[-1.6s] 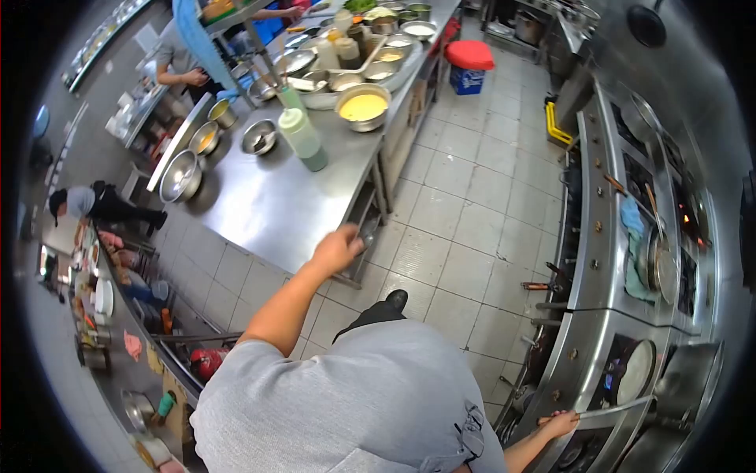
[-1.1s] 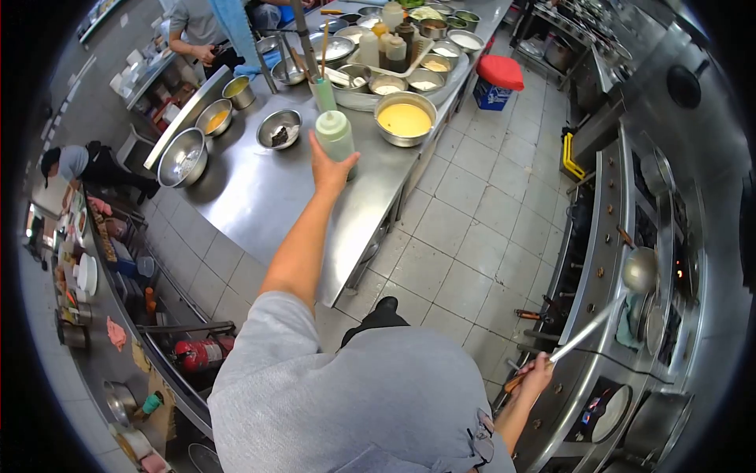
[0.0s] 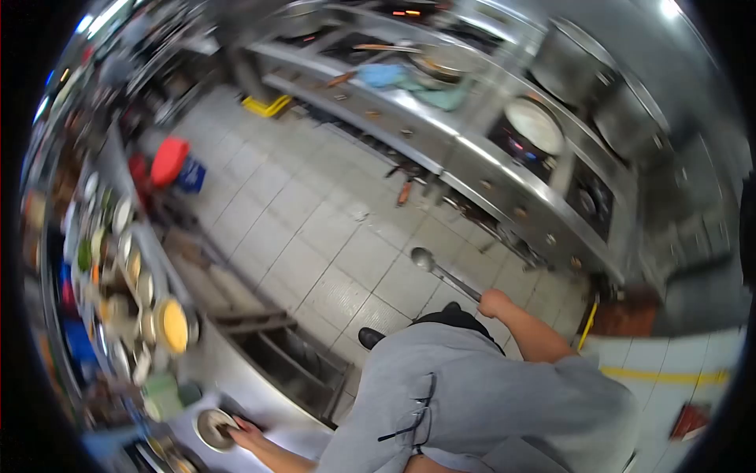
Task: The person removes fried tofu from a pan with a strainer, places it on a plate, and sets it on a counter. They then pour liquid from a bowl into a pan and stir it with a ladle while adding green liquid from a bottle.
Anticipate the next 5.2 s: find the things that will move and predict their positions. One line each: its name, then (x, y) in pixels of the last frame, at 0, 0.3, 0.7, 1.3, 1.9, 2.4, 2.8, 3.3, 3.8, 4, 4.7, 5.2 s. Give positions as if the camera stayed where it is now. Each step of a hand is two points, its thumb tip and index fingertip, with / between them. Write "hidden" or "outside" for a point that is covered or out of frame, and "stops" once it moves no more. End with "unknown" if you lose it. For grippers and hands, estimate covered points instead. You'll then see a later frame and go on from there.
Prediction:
long steel ladle with wooden handle: (451, 280) (480, 254) (543, 285) (570, 303) (606, 269) (585, 170) (567, 149) (557, 138) (557, 143) (563, 138) (564, 137) (555, 134)
small steel bowl: (217, 428) (333, 306) (530, 134) (539, 102) (551, 93) (550, 82) (520, 84) (497, 106) (499, 105) (499, 103) (489, 107) (490, 110)
left hand: (222, 426)/(221, 419) (333, 331)/(336, 332) (510, 138)/(506, 146) (529, 97)/(526, 96) (532, 96)/(530, 94) (533, 84)/(525, 86) (503, 92)/(496, 98) (475, 118)/(469, 125) (475, 117)/(470, 126) (475, 116)/(472, 125) (464, 121)/(458, 129) (464, 126)/(460, 133)
right hand: (481, 308)/(487, 308) (514, 300)/(512, 299) (551, 320)/(551, 323) (550, 342)/(548, 348) (570, 303)/(568, 306) (584, 226)/(587, 226) (573, 198)/(578, 196) (565, 184)/(564, 182) (568, 186)/(569, 182) stops

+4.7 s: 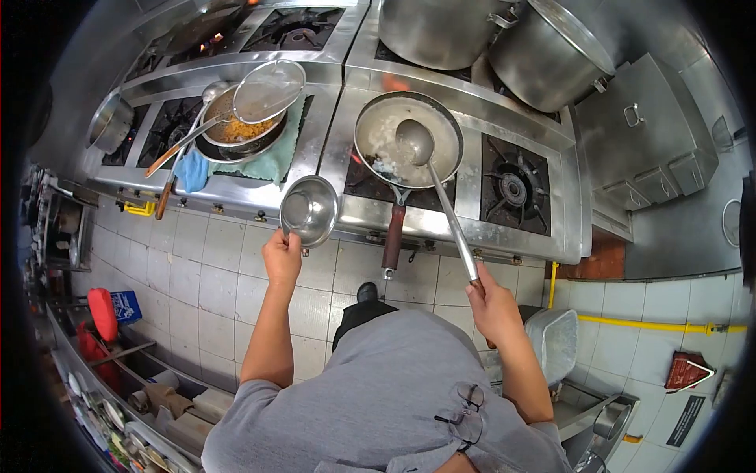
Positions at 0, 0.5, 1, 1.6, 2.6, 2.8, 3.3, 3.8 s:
long steel ladle with wooden handle: (449, 213) (430, 215) (434, 217) (454, 214) (475, 280) (359, 382) (396, 444) (372, 467)
small steel bowl: (310, 210) (313, 214) (321, 210) (313, 212) outside outside outside outside
left hand: (293, 231)/(292, 244) (297, 234)/(297, 246) (303, 227)/(301, 243) (299, 232)/(296, 244) outside outside outside/(547, 470) outside
right hand: (472, 287)/(479, 265) (463, 293)/(469, 268) (456, 274)/(444, 263) (475, 276)/(466, 265) (466, 335)/(468, 334) (421, 383)/(427, 378) (416, 431)/(418, 430) (393, 463)/(395, 463)

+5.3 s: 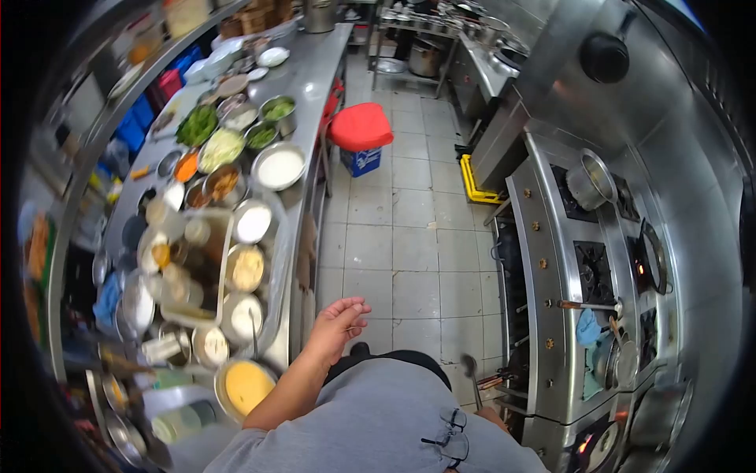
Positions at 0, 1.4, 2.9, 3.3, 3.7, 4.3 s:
long steel ladle with wooden handle: (476, 390) (490, 309) hidden outside outside outside
steel bowl of white liquid: (279, 167) (281, 168) outside outside outside outside
left hand: (354, 305)/(361, 303) (289, 184)/(294, 180) outside outside outside outside
right hand: (476, 413)/(481, 416) (488, 341)/(491, 340) outside outside outside outside

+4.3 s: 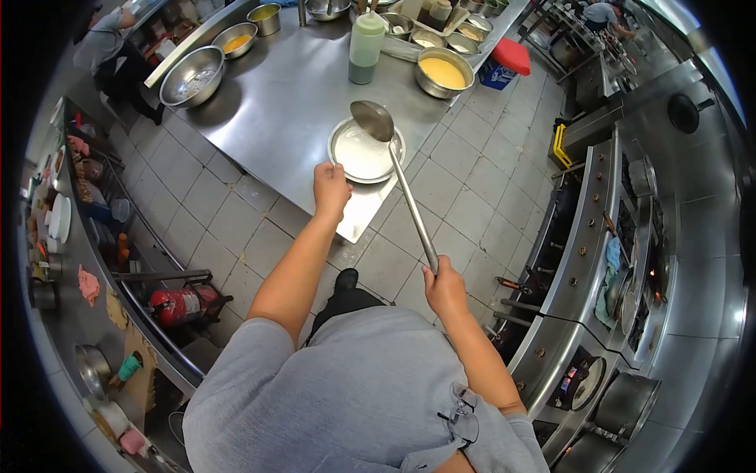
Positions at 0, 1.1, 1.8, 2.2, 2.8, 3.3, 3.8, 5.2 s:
long steel ladle with wooden handle: (412, 207) (412, 214) (406, 217) (412, 217) (417, 232) (408, 232) (394, 207) (389, 225)
steel bowl of white liquid: (366, 149) (363, 149) (366, 147) (366, 143) (354, 152) (357, 153) (347, 149) (344, 155)
left hand: (339, 163)/(334, 169) (371, 179)/(377, 189) (333, 141)/(326, 142) (375, 169)/(384, 179) (323, 144)/(318, 151) (343, 182)/(347, 190) (342, 176)/(346, 188) (321, 171)/(327, 184)
right hand: (426, 270)/(437, 266) (430, 282)/(443, 270) (440, 291)/(444, 278) (437, 290)/(444, 276) (433, 304)/(436, 294) (429, 298)/(432, 286) (414, 278)/(423, 264) (428, 303)/(432, 284)

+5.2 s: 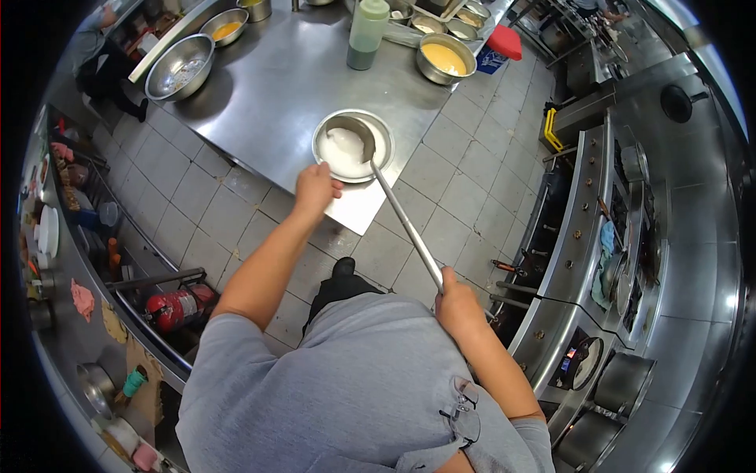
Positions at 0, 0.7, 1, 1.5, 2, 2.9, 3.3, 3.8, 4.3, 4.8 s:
long steel ladle with wooden handle: (402, 216) (409, 207) (415, 208) (427, 212) (435, 202) (422, 228) (422, 223) (419, 214) (436, 203) (428, 221)
steel bowl of white liquid: (352, 145) (364, 134) (364, 135) (365, 147) (366, 146) (372, 147) (372, 145) (380, 141) stops
left hand: (327, 162)/(334, 175) (354, 160)/(361, 180) (336, 147)/(343, 159) (324, 144)/(323, 145) (335, 155)/(331, 151) (347, 165)/(334, 152) (346, 162)/(338, 146) (356, 164)/(351, 156) (345, 137)/(342, 140) (366, 165)/(359, 166)
right hand: (444, 294)/(447, 275) (423, 277)/(436, 264) (446, 280)/(454, 265) (476, 284)/(474, 256) (466, 279)/(478, 260) (442, 295)/(432, 279) (445, 296)/(435, 276) (443, 293)/(451, 262) (458, 286)/(468, 253) (442, 290)/(438, 267)

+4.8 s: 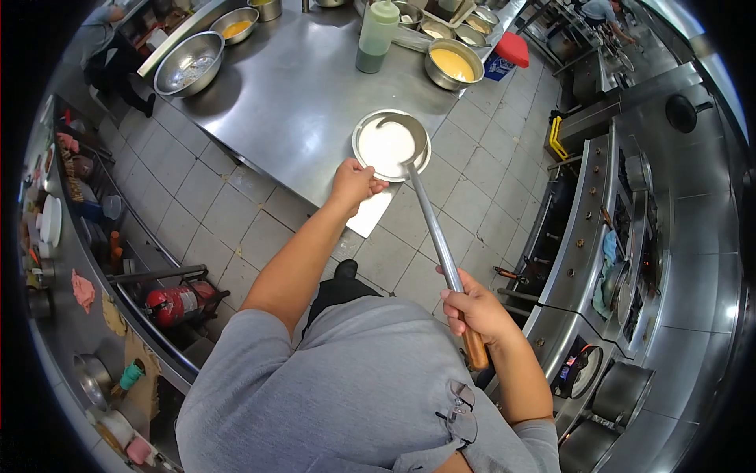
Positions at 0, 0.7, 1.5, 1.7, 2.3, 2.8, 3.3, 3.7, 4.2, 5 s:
long steel ladle with wooden handle: (432, 225) (457, 220) (437, 237) (440, 244) (456, 232) (450, 257) (454, 231) (449, 210) (435, 230) (456, 216)
left hand: (372, 168)/(366, 168) (355, 137)/(342, 137) (382, 181)/(382, 190) (373, 175)/(370, 184) (362, 161)/(360, 169) (378, 178)/(378, 181) (378, 170)/(373, 173) (384, 165)/(378, 169) (383, 168)/(382, 171) (356, 133)/(355, 137)
right hand: (445, 294)/(441, 271) (460, 305)/(469, 279) (445, 304)/(443, 279) (458, 308)/(445, 287) (463, 299)/(477, 272) (458, 303)/(444, 288) (455, 303)/(458, 273) (457, 279)/(470, 253) (456, 283)/(442, 276) (457, 295)/(466, 268)

